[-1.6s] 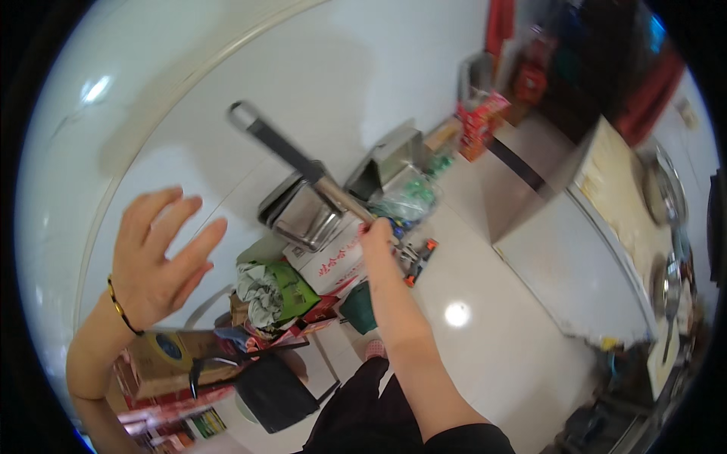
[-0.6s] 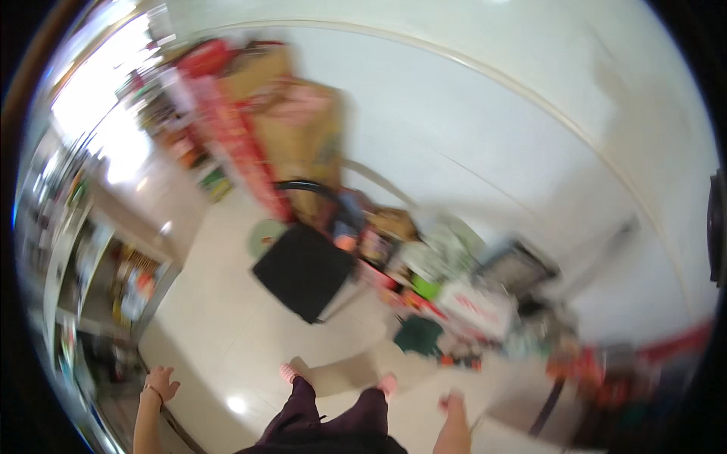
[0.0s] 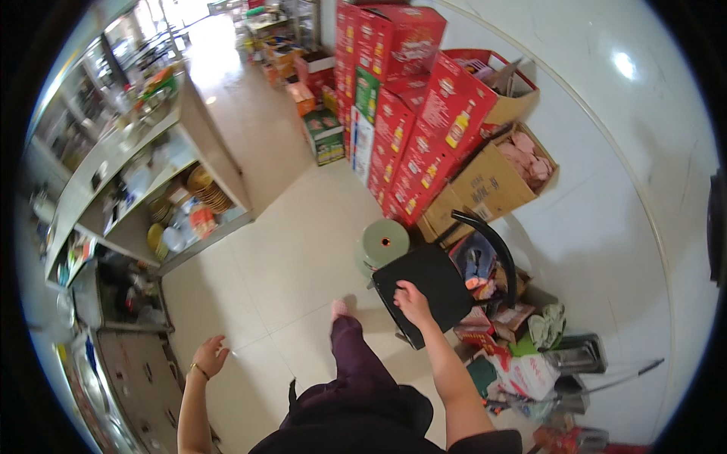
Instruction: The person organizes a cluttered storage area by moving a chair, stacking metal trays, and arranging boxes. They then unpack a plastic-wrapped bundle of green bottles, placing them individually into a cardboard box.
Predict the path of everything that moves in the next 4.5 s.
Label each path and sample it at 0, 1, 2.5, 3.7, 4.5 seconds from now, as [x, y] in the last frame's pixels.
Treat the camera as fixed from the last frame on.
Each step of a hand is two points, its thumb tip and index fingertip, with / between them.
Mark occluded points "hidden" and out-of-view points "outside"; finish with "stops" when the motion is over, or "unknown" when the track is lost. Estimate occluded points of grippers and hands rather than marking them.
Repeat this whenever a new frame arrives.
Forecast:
mop with metal handle: [579, 393] [579, 393] [600, 400] outside outside
black chair: [429, 286] [434, 298] [440, 305] stops
left hand: [225, 352]/[221, 339] [228, 202]/[230, 201] [412, 347]/[409, 345] [471, 400]/[466, 397] [545, 424]/[542, 418]
right hand: [401, 294]/[401, 287] [430, 337]/[434, 341] [601, 390]/[599, 391] outside outside

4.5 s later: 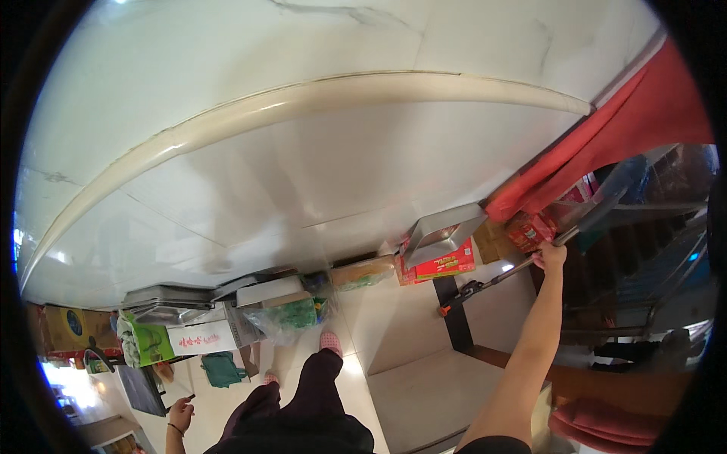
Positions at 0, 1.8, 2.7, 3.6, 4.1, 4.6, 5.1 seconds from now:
mop with metal handle: [529, 262] [531, 238] [520, 235] stops
deep steel tray: [270, 292] [270, 292] [270, 292] [280, 302] [401, 331] [457, 253] [442, 243]
left hand: [191, 407]/[189, 401] [216, 442]/[214, 438] outside outside [194, 428]/[195, 424] [203, 424]/[204, 420] [204, 426]/[203, 422]
right hand: [543, 242]/[543, 243] [559, 209]/[568, 215] [361, 342]/[361, 342] [298, 304]/[300, 299] [445, 310]/[450, 300] [470, 230]/[471, 230] [462, 225]/[460, 231]

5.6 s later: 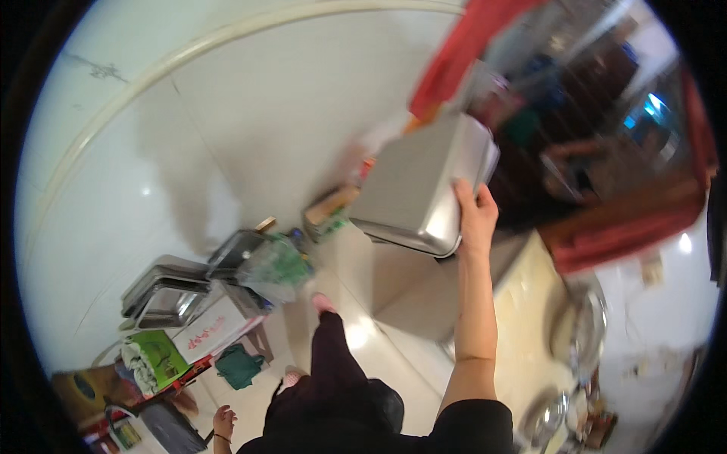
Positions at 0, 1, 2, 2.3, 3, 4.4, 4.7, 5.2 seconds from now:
deep steel tray: [420, 184] [526, 360] [523, 355] [515, 374] [507, 382] hidden hidden hidden
deep steel tray: [418, 243] [491, 363] [493, 364] [506, 378] [500, 385] hidden hidden hidden
left hand: [231, 411]/[230, 406] [246, 451]/[247, 448] outside outside outside outside outside [181, 412]/[187, 412]
right hand: [469, 185]/[467, 186] [489, 392]/[499, 388] [500, 385]/[505, 381] [510, 400]/[516, 393] [397, 424]/[406, 423] [231, 382]/[235, 378] [213, 371]/[217, 367] [179, 350]/[195, 351]

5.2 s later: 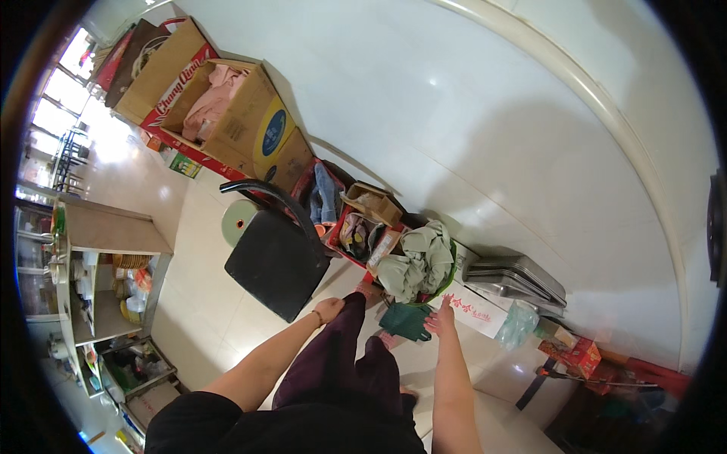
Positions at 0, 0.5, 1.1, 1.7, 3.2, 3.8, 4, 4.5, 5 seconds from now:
green bag stuffed with cloth: [418, 262] [429, 258] [432, 259] [428, 267] [432, 269] [429, 267] [428, 267] [434, 296] [352, 331]
small open cardboard box with tape: [384, 245] [384, 245] [384, 245] [391, 251] [384, 264] [380, 270] [373, 285] [356, 311] [267, 329]
left hand: [342, 303]/[339, 304] [434, 284]/[432, 267] [433, 269]/[434, 253] [382, 288]/[381, 270] [385, 283]/[374, 272] [365, 281]/[363, 279] [358, 295]/[355, 292] [342, 317]/[340, 319] [271, 341]/[275, 341]
right hand: [443, 295]/[440, 303] [472, 278]/[466, 281] [445, 269]/[452, 262] [450, 301]/[469, 299] [435, 302]/[437, 300] [441, 297]/[456, 289] [435, 297]/[431, 293] [446, 331]/[441, 327] [391, 357]/[383, 353]

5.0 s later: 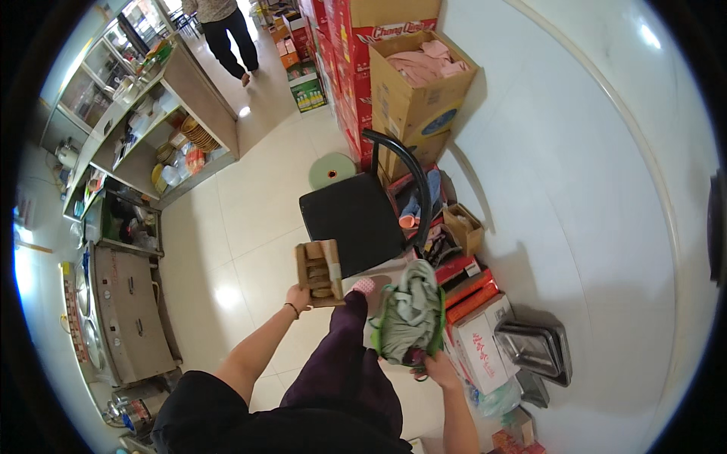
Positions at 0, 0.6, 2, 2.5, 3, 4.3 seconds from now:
green bag stuffed with cloth: [409, 316] [368, 222] [375, 200] stops
small open cardboard box with tape: [319, 272] [326, 205] [339, 186] stops
small black patterned cloth item: hidden hidden hidden hidden [428, 260] [441, 271]
left hand: [308, 286]/[310, 290] [312, 228]/[314, 231] [357, 304]/[352, 297] [378, 298]/[374, 290] [423, 266]/[421, 258] [417, 292]/[427, 284]
right hand: [425, 356]/[418, 350] [391, 253]/[387, 247] [419, 385]/[412, 396] [399, 412]/[401, 413] [393, 350]/[393, 351] [421, 360]/[424, 362]

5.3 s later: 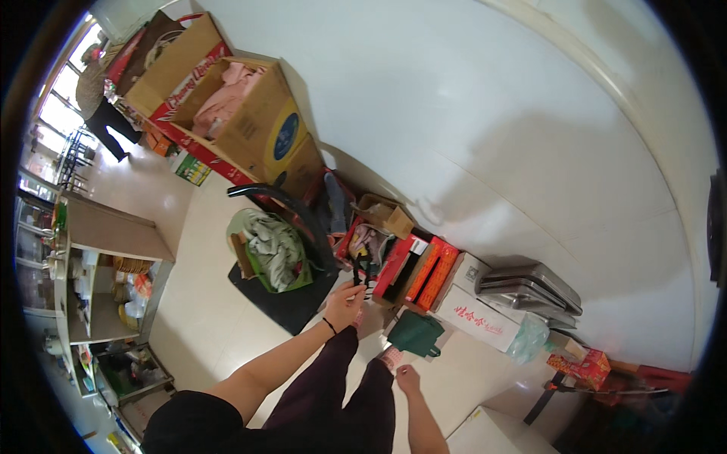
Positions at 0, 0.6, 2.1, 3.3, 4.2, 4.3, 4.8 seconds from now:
stack of shallow steel trays: [529, 289] [529, 289] [529, 289] [537, 297] [515, 307] [516, 336] outside
left hand: [362, 294]/[363, 287] [362, 286]/[349, 271] [384, 212]/[376, 215] [378, 260]/[377, 239] [316, 333]/[318, 331] [325, 335]/[326, 332] [426, 381]/[432, 371]
right hand: [398, 368]/[401, 369] [392, 373]/[394, 374] [420, 339]/[421, 338] [553, 301]/[550, 309] [528, 320]/[518, 320] [527, 348]/[519, 346] outside

